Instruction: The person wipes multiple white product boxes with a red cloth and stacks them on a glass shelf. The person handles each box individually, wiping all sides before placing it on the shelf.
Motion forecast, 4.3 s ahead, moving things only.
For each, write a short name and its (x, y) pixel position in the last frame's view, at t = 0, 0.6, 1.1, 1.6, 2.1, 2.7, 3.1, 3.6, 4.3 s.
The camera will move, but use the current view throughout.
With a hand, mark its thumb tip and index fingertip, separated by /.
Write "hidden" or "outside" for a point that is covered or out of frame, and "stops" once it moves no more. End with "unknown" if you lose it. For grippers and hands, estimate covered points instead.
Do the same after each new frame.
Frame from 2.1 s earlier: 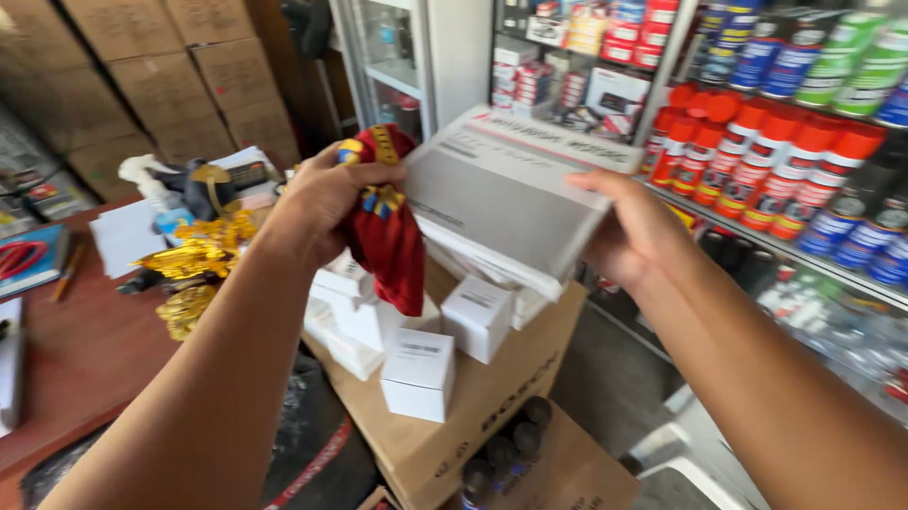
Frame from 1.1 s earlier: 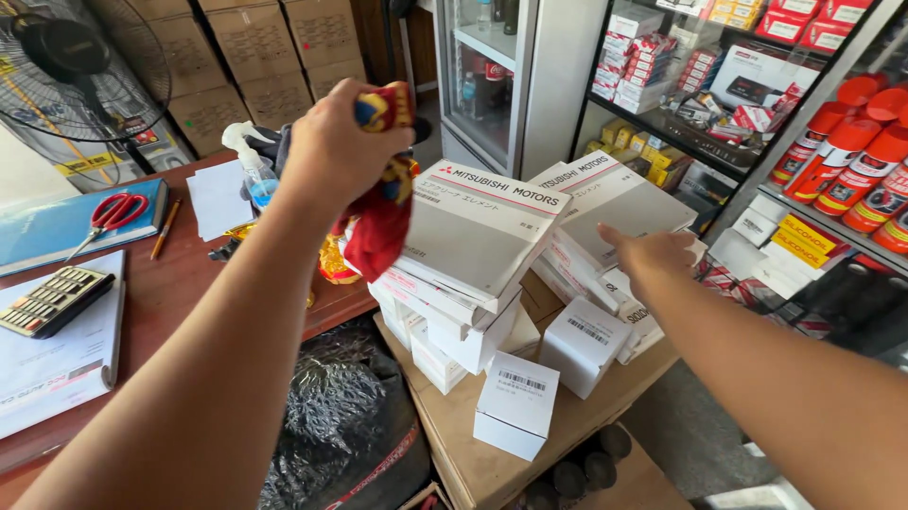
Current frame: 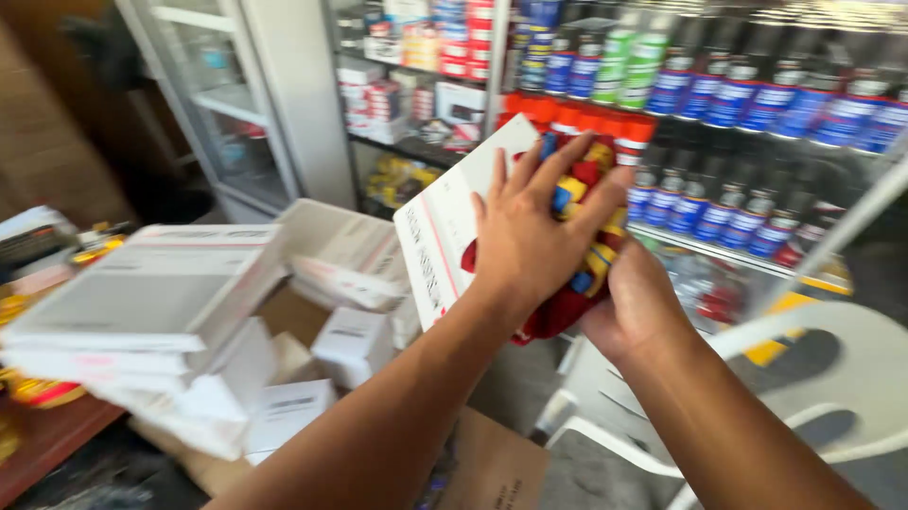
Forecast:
red cloth with yellow and blue print: (585, 234) (797, 338) (626, 289) (662, 319) (604, 337) (830, 316) (787, 348) (726, 284) (821, 238)
flat square white and grey Mitsubishi box: (475, 227) (803, 227) outside (901, 246) (845, 257) outside outside outside (879, 340)
left hand: (626, 198)/(586, 143) (812, 264)/(802, 214) (623, 198)/(598, 165) (666, 255)/(639, 220) (604, 252)/(601, 274) (841, 320)/(845, 242) (813, 250)/(800, 242) (765, 205)/(724, 193) (876, 262)/(818, 225)
right hand: (599, 208)/(564, 196) (889, 220)/(806, 210) outside/(866, 201) (866, 269)/(818, 232) (893, 276)/(860, 251) (888, 228)/(796, 247) (896, 232)/(759, 249) (897, 250)/(738, 258) outside/(794, 254)

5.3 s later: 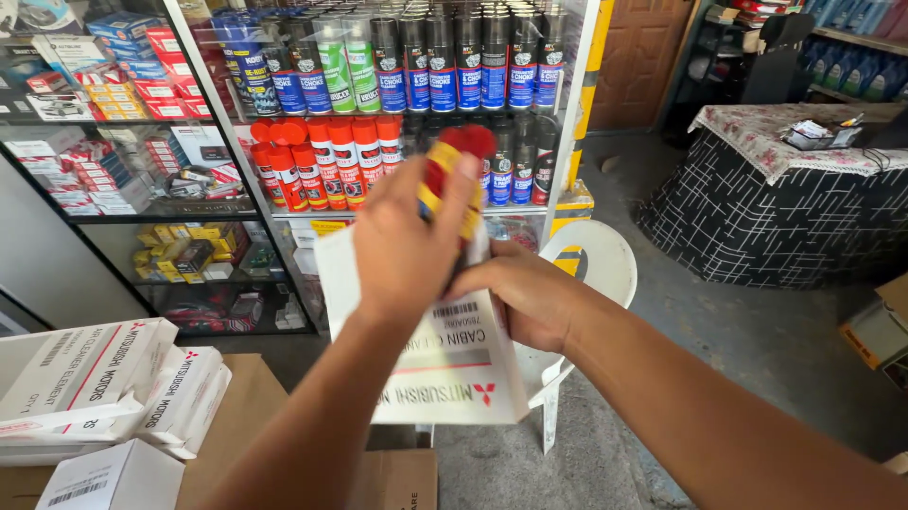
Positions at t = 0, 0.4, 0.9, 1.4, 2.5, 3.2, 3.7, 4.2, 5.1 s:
red cloth with yellow and blue print: (457, 170) (356, 208) (478, 198) (347, 224) (338, 250) (239, 326) outside outside outside
flat square white and grey Mitsubishi box: (423, 323) (438, 301) (454, 329) (449, 279) (328, 346) (252, 362) outside outside outside
left hand: (468, 173)/(435, 181) (367, 183)/(341, 181) (485, 185)/(452, 196) (343, 179)/(320, 205) (398, 251)/(371, 242) (227, 293)/(212, 316) outside outside outside
right hand: (447, 292)/(425, 269) (470, 289)/(457, 258) (465, 308)/(450, 280) (486, 262)/(470, 233) (408, 235)/(383, 250) (366, 243)/(347, 255) (159, 257)/(148, 267) outside (160, 345)/(204, 335)

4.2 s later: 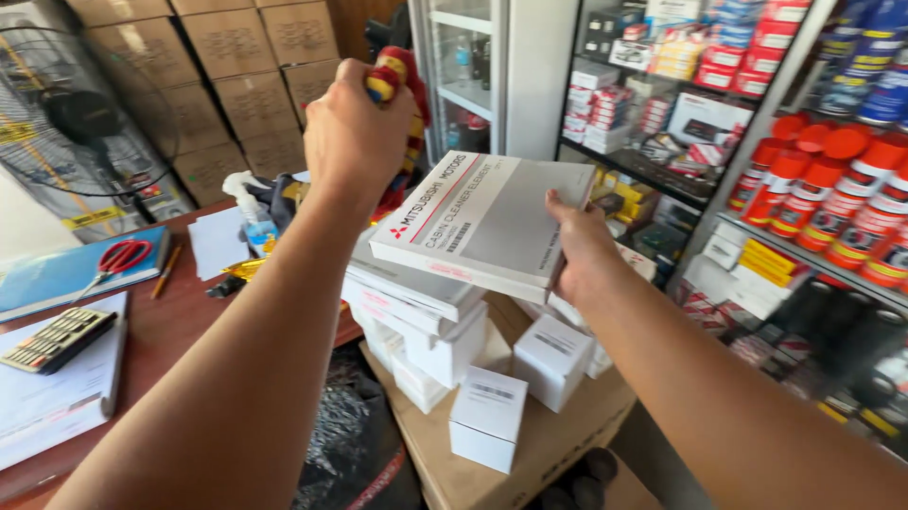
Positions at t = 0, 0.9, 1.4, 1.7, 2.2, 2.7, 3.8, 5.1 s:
red cloth with yellow and blue print: (397, 120) (428, 227) (547, 155) (859, 283) (883, 322) outside outside outside
flat square white and grey Mitsubishi box: (485, 220) (410, 256) stops
long white Mitsubishi air cleaner box: (627, 266) (627, 266) (629, 262) (816, 247) outside outside outside outside
left hand: (408, 94)/(375, 84) (436, 226)/(427, 202) (557, 149)/(538, 121) outside/(883, 230) outside outside outside outside
right hand: (550, 192)/(559, 193) (610, 282)/(629, 294) (678, 285)/(677, 271) (901, 304)/(872, 271) outside outside outside outside

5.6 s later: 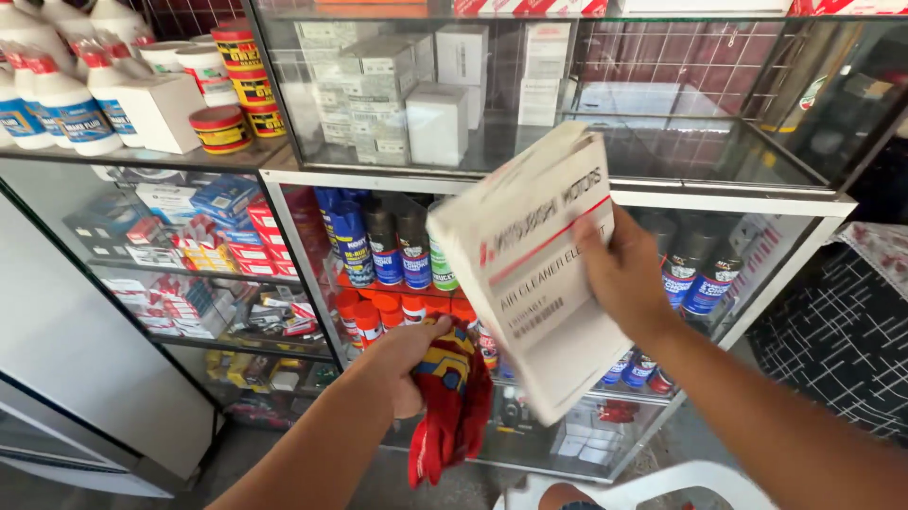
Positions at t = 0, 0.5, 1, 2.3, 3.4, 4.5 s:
red cloth with yellow and blue print: (448, 397) (575, 331) (733, 246) (724, 220) outside outside
long white Mitsubishi air cleaner box: (539, 269) (678, 267) (716, 170) (762, 139) hidden hidden
left hand: (454, 314)/(466, 333) (659, 250)/(649, 253) (728, 159)/(712, 172) (754, 153)/(718, 179) outside outside
right hand: (578, 225)/(567, 223) (641, 180)/(634, 183) (768, 185)/(775, 192) (756, 171)/(749, 173) outside outside

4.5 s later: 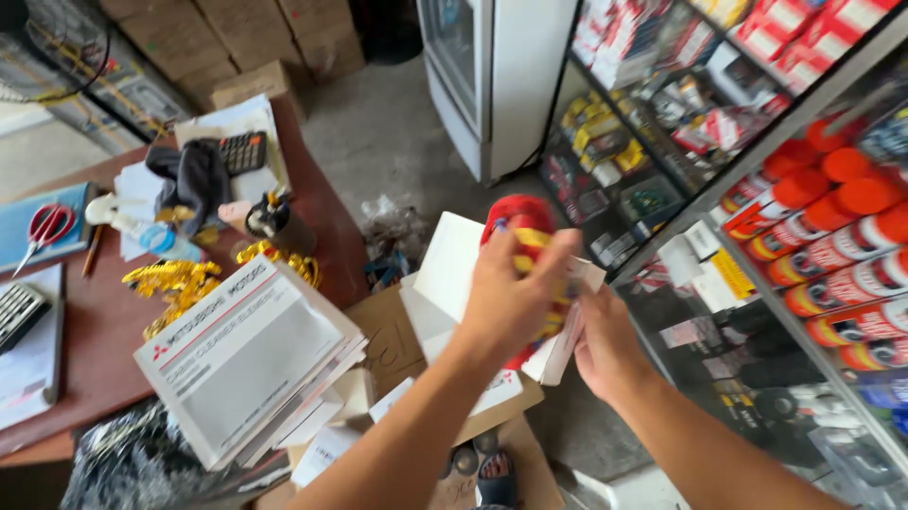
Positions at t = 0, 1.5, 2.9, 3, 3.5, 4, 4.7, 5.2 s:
red cloth with yellow and blue print: (525, 262) (501, 202) (749, 234) (890, 233) (733, 280) (799, 283) (658, 97) outside
long white Mitsubishi air cleaner box: (490, 290) (712, 225) (760, 433) (788, 434) outside outside outside hidden
left hand: (554, 252)/(530, 245) (581, 102)/(557, 115) outside/(859, 65) outside (785, 164)/(679, 202) (789, 173)/(790, 191) outside/(648, 13) outside
right hand: (572, 277)/(563, 264) (866, 203)/(832, 199) (777, 346)/(780, 273) (811, 322)/(821, 251) outside outside outside outside

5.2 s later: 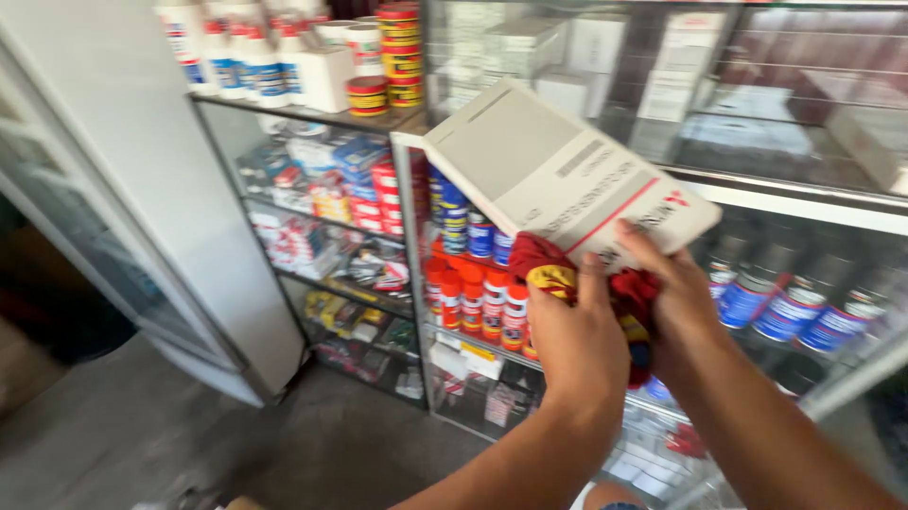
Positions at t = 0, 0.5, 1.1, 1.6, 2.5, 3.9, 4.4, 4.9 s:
red cloth with yellow and blue print: (603, 295) (848, 271) (897, 209) (871, 201) (490, 346) outside (361, 392) (491, 322)
long white Mitsubishi air cleaner box: (567, 177) outside outside outside hidden hidden hidden (854, 122)
long white Mitsubishi air cleaner box: outside outside outside outside outside outside (319, 415) (488, 295)
left hand: (588, 257)/(572, 254) (859, 202)/(828, 219) outside outside/(885, 155) (450, 254)/(446, 266) outside (384, 386)/(362, 383) (496, 287)/(480, 284)
right hand: (626, 230)/(620, 217) outside outside outside (465, 259)/(431, 281) outside (403, 404)/(400, 407) (540, 287)/(541, 293)

